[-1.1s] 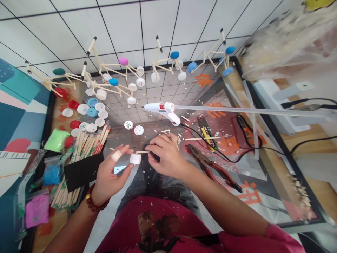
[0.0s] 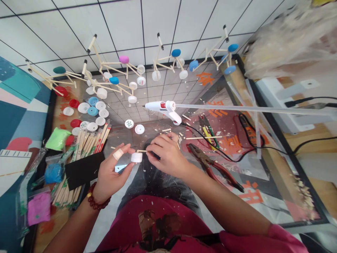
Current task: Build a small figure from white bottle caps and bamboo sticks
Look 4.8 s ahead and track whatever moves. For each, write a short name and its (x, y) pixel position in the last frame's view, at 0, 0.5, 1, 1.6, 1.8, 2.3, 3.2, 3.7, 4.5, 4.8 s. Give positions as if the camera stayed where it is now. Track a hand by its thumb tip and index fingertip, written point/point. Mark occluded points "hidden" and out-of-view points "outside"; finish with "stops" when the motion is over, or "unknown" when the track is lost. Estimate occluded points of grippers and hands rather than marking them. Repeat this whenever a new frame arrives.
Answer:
bamboo stick: (203, 138) (203, 138) (203, 138) (203, 138) (203, 138) (203, 138) hidden hidden (115, 127) (141, 136)
red-handled pliers: (212, 165) (212, 165) (212, 165) (212, 165) (212, 165) (212, 165) (212, 165) (210, 166) (207, 167) (200, 203)
left hand: (132, 163)/(129, 145) (131, 162)/(130, 146) (131, 162)/(129, 145) (123, 162)/(116, 148) (118, 164)/(103, 151) (111, 163)/(119, 154) (112, 161)/(118, 163) (131, 204)/(130, 196) (91, 198)/(97, 180) (125, 222)/(133, 194)
right hand: (150, 151)/(149, 153) (151, 152)/(148, 153) (155, 154)/(149, 153) (158, 152)/(148, 148) (154, 156)/(147, 152) (165, 187)/(161, 187) (199, 143)/(196, 140) (177, 166)/(174, 158) (214, 182)/(216, 185) (205, 249)/(191, 211)

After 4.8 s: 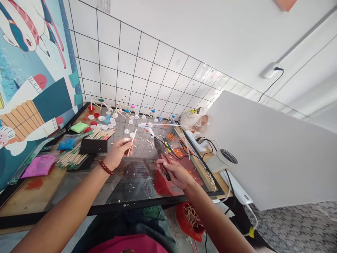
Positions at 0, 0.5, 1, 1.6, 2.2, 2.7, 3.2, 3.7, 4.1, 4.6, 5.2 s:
bamboo stick: (132, 142) (142, 155) (142, 157) (143, 159) (144, 160) (145, 159) (146, 164) (147, 163) (147, 161) (146, 159) (144, 153)
red-handled pliers: (163, 158) (156, 163) (155, 165) (156, 167) (156, 168) (156, 167) (156, 171) (156, 170) (156, 170) (155, 165) (152, 162)
left hand: (135, 143)/(135, 143) (145, 154)/(145, 157) (145, 155)/(144, 158) (146, 157)/(144, 162) (145, 159)/(145, 163) (146, 160)/(145, 165) (150, 166)/(147, 171) (149, 166)/(147, 170) (148, 165)/(147, 168) (149, 163)/(146, 167) (145, 157)/(144, 161)
right hand: (164, 164)/(159, 163) (160, 179)/(157, 171) (163, 184)/(157, 180) (167, 184)/(158, 181) (167, 184)/(159, 182) (168, 184)/(160, 182) (169, 189)/(161, 187) (170, 187)/(161, 186) (168, 184)/(159, 182) (162, 176)/(156, 167) (157, 173)/(155, 169)

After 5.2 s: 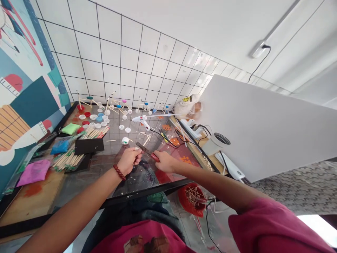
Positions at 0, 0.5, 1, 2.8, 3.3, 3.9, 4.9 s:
cut bamboo stick piece: hidden hidden hidden hidden hidden (155, 141) (142, 147)
red-handled pliers: (151, 154) (156, 149) (166, 152) stops
left hand: (143, 150)/(142, 153) (147, 144)/(146, 147) (144, 143)/(143, 146) (148, 146)/(147, 152) (148, 146)/(147, 151) (146, 141)/(146, 142) (143, 140)/(140, 141)
right hand: (157, 163)/(154, 160) (159, 157)/(159, 155) (161, 159)/(167, 154) (197, 139)/(200, 140) (199, 140)/(201, 139) (161, 145)/(158, 143) (144, 151)/(143, 148)

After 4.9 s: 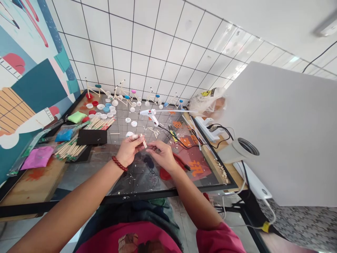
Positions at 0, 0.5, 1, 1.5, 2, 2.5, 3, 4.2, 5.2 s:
bamboo stick: (143, 141) (145, 144) (149, 150) (149, 150) (146, 144) (146, 146) (149, 153) (147, 153) (145, 148)
cut bamboo stick piece: (145, 145) (147, 145) (150, 150) (151, 149) (148, 144) (148, 145) (152, 152) hidden hidden
red-handled pliers: (180, 162) (180, 162) (180, 162) (180, 162) (180, 162) (170, 155) (165, 156) (164, 154) (159, 147)
left hand: (146, 138)/(144, 138) (151, 143)/(148, 141) (155, 151)/(151, 149) (155, 150)/(152, 150) (152, 145)/(148, 145) (151, 145)/(149, 143) (155, 154)/(152, 151) (157, 155)/(152, 153) (153, 145)/(148, 149)
right hand: (147, 150)/(146, 146) (146, 151)/(148, 150) (152, 145)/(150, 142) (150, 148)/(150, 142) (146, 152)/(152, 135) (174, 162)/(177, 166) (171, 166)/(166, 161) (169, 168)/(168, 156) (167, 156)/(165, 152)

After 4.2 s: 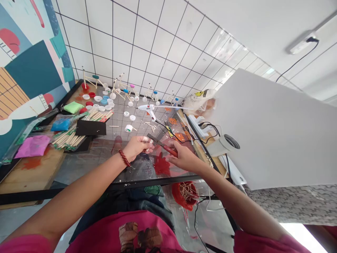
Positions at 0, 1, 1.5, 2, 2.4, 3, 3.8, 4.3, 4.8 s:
bamboo stick: (147, 144) (146, 139) (145, 137) (146, 137) (146, 136) (144, 135) (147, 133) (146, 135) (150, 135)
red-handled pliers: (163, 145) (158, 140) (162, 134) (161, 139) (162, 141) (175, 146) stops
left hand: (157, 146)/(152, 145) (153, 136)/(149, 140) (149, 134)/(150, 134) (153, 135)/(150, 134) (152, 136)/(149, 134) (143, 134)/(147, 135) (149, 135)/(147, 134) (145, 134)/(147, 137) (152, 135)/(151, 136)
right hand: (167, 158)/(166, 148) (165, 148)/(162, 145) (161, 143)/(167, 138) (159, 147)/(165, 141) (160, 144)/(165, 139) (151, 134)/(148, 136) (153, 136)/(153, 137) (151, 137)/(148, 139) (154, 136)/(153, 141)

